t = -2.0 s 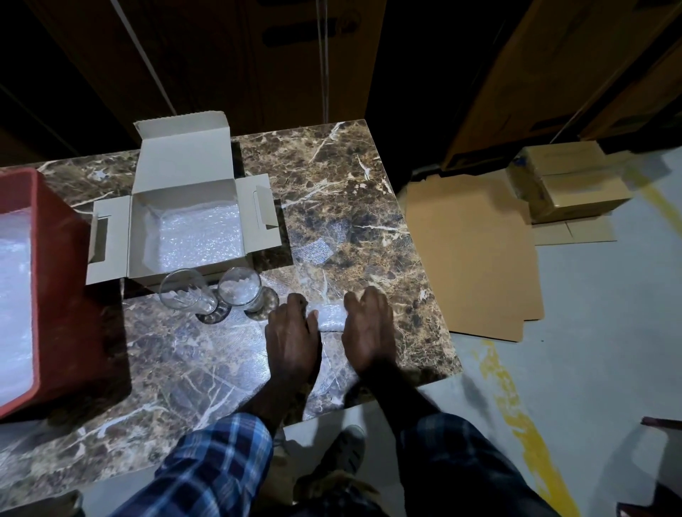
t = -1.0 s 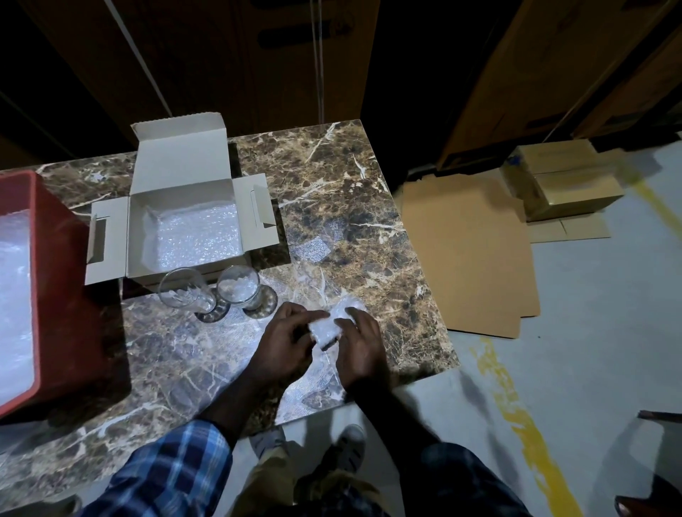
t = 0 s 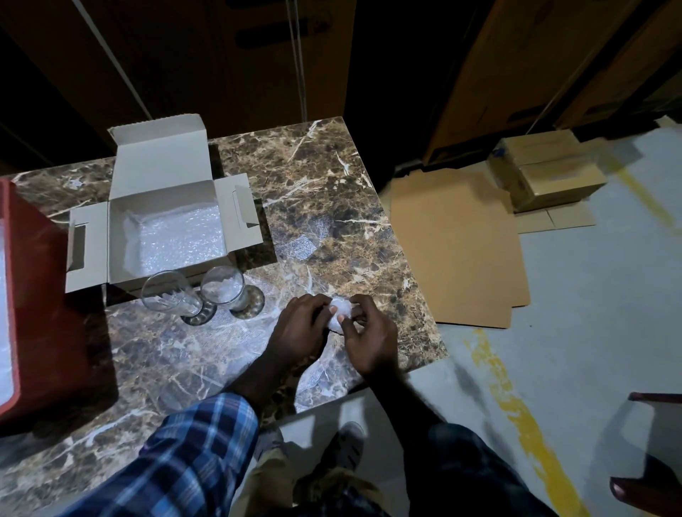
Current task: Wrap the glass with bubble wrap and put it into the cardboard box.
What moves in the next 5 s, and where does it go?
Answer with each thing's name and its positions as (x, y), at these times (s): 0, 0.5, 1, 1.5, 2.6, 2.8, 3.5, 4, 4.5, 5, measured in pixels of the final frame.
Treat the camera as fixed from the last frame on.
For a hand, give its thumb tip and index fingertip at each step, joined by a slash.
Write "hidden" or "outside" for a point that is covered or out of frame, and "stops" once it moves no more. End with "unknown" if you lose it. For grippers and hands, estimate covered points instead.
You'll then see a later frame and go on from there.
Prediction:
small bubble wrap wad: (340, 313) (336, 312) (286, 278) (217, 282) (217, 289) stops
left hand: (334, 305)/(332, 315) (327, 307)/(322, 296) (266, 317)/(260, 305) (228, 302)/(200, 274) (235, 302)/(202, 277) (236, 303)/(201, 277) (235, 305)/(200, 278) (233, 303)/(204, 278) (235, 305)/(201, 279) (242, 304)/(207, 282)
right hand: (343, 317)/(352, 299) (338, 319)/(343, 318) (285, 288)/(288, 267) (229, 284)/(219, 266) (214, 286)/(222, 275) (216, 283)/(227, 276) (229, 275)/(234, 277) (232, 281)/(233, 275) (217, 293)/(220, 283) (217, 290)/(222, 279)

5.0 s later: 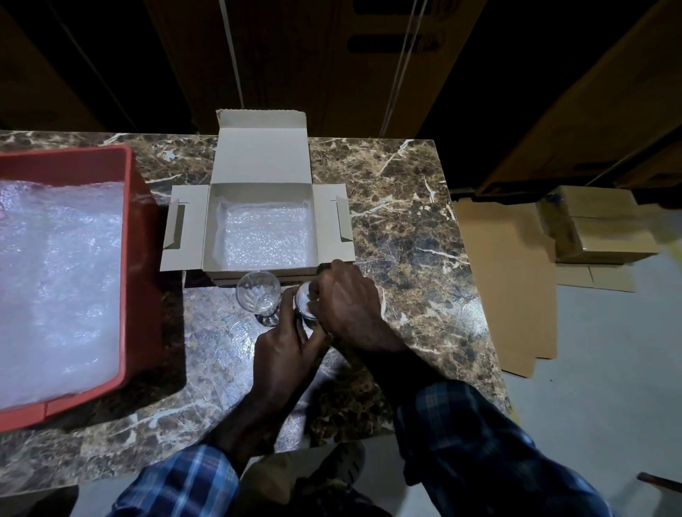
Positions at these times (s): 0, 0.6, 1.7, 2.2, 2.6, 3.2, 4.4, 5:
bubble wrap sheet: (58, 290) (58, 290) (58, 290) (58, 290) (58, 290) (58, 290) (46, 284) (28, 286)
left hand: (329, 320)/(298, 290) (324, 322)/(293, 287) (325, 319)/(292, 284) (306, 341)/(276, 299) (173, 351)/(172, 327) outside outside outside/(13, 312)
right hand: (306, 301)/(310, 289) (301, 301)/(311, 289) (323, 295)/(321, 287) (328, 306)/(319, 285) (289, 289)/(294, 264) (44, 357)/(62, 329) outside outside

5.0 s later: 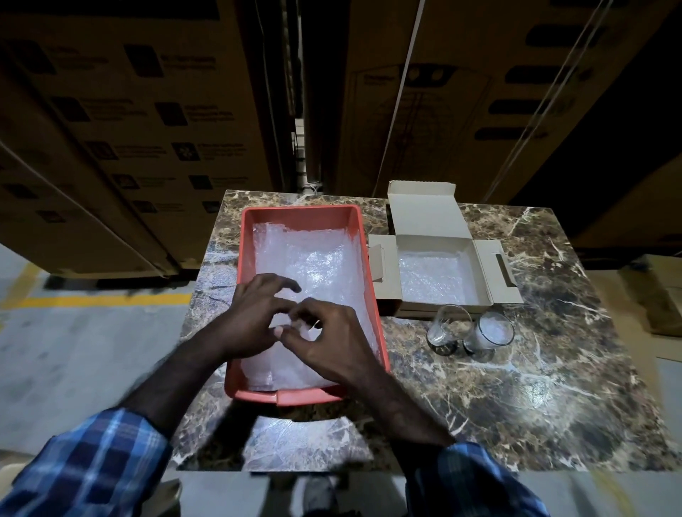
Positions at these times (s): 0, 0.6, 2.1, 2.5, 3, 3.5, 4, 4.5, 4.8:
bubble wrap sheet: (309, 298) (310, 292) (563, 422) (550, 418) (542, 411) (543, 407) (531, 411) (533, 409) (535, 407)
left hand: (297, 327)/(303, 316) (269, 227)/(275, 230) (557, 436)/(538, 449) (511, 401)/(513, 423) (503, 401)/(505, 418) (539, 415)/(533, 385) (517, 419)/(488, 379) (533, 452)/(515, 406) (539, 459)/(531, 424)
right hand: (279, 329)/(289, 318) (363, 267)/(353, 258) (635, 461)/(626, 465) (609, 415)/(626, 434) (602, 394)/(613, 412) (552, 408)/(548, 380) (584, 414)/(599, 387) (576, 447)/(579, 405) (575, 443)/(563, 439)

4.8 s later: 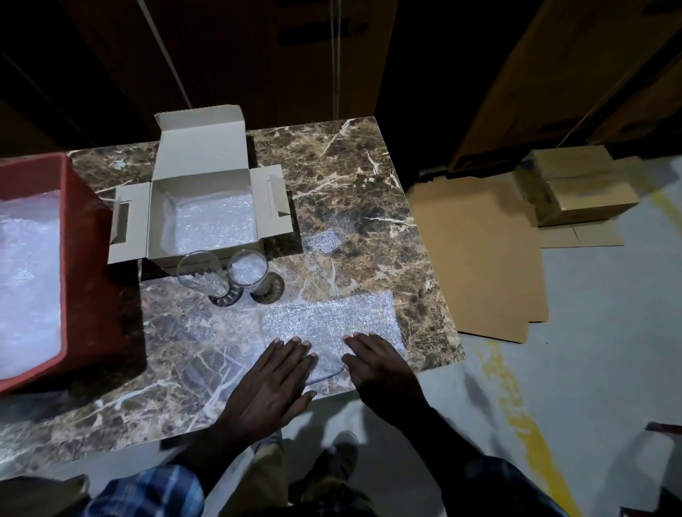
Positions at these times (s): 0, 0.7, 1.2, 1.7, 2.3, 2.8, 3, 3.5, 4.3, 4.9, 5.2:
bubble wrap sheet: (330, 335) (320, 323) (319, 319) (317, 322) (321, 321) (321, 319) (323, 318) (310, 322) (277, 329) stops
left hand: (312, 387)/(313, 354) (266, 325)/(259, 347) (265, 318)/(249, 313) (297, 347)/(286, 313) (303, 351)/(300, 324) (308, 350)/(312, 324) (316, 356)/(320, 330) (316, 361)/(316, 332) (259, 321)/(257, 324) (265, 358)/(274, 330) (261, 362)/(256, 329)
right hand: (352, 362)/(347, 360) (384, 323)/(381, 331) (378, 307)/(390, 298) (332, 337)/(345, 306) (352, 335)/(351, 324) (367, 336)/(364, 329) (365, 323)/(360, 322) (336, 322)/(339, 303) (298, 347)/(293, 325) (288, 359)/(292, 327) (306, 355)/(309, 333)

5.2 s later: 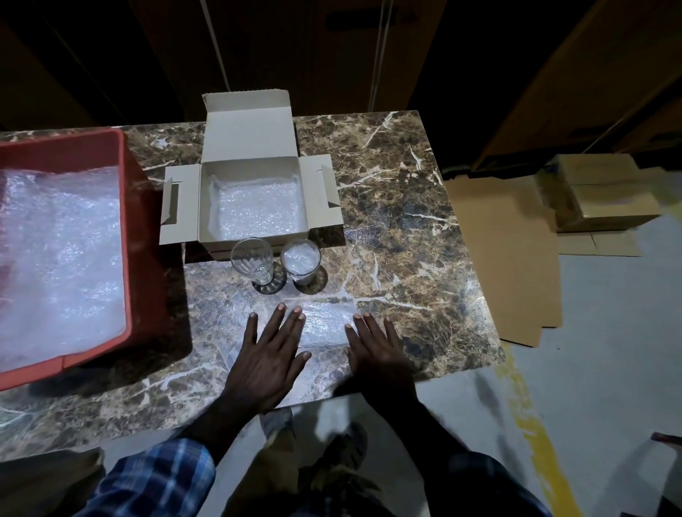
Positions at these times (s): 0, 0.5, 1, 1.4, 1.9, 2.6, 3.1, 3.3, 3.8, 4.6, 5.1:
bubble wrap sheet: (323, 323) (324, 323) (323, 318) (323, 319) (328, 318) (302, 327) (297, 322) (298, 322) (308, 275) (292, 255) (295, 259)
left hand: (306, 352)/(298, 318) (307, 342)/(306, 330) (300, 309)/(295, 323) (294, 316)/(286, 318) (314, 349)/(320, 324) (296, 314)/(291, 301) (288, 326)/(286, 313) (287, 328)/(288, 309) (302, 291)/(295, 282) (281, 255)/(284, 248) (285, 262)/(285, 258)
right hand: (349, 348)/(351, 326) (351, 331)/(349, 326) (348, 314)/(354, 316) (351, 319)/(358, 320) (352, 311)/(358, 314) (311, 329)/(300, 322) (305, 324)/(315, 326) (306, 323)/(316, 328) (312, 285)/(314, 273) (306, 253)/(296, 250) (313, 259)/(300, 249)

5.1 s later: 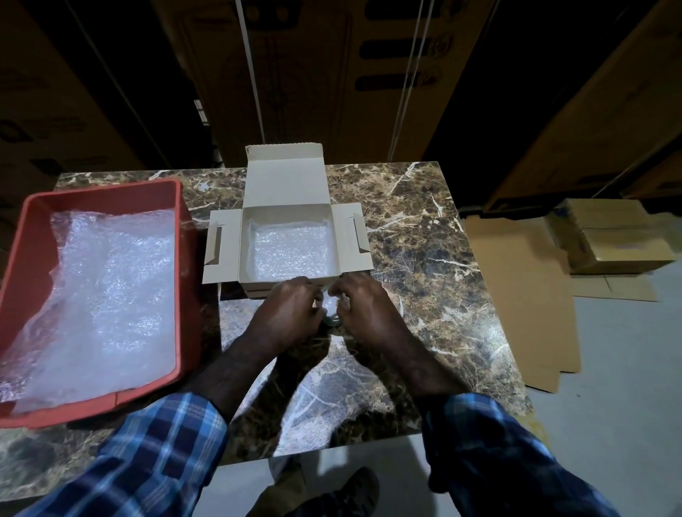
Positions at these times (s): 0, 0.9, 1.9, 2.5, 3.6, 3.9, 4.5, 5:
bubble wrap sheet: (329, 303) (337, 297) (345, 305) (340, 313) (342, 305) (347, 306) (341, 305) (336, 310)
left hand: (320, 306)/(319, 301) (330, 294)/(322, 291) (338, 311)/(345, 275) (340, 298)/(339, 296) (334, 314)/(337, 301) (341, 310)/(346, 292) (324, 300)/(333, 297) (330, 289)/(328, 295)
right hand: (346, 304)/(334, 294) (330, 308)/(344, 283) (355, 309)/(356, 305) (350, 321)/(335, 309) (342, 308)/(347, 305) (350, 315)/(353, 314) (348, 312)/(352, 303) (338, 311)/(336, 296)

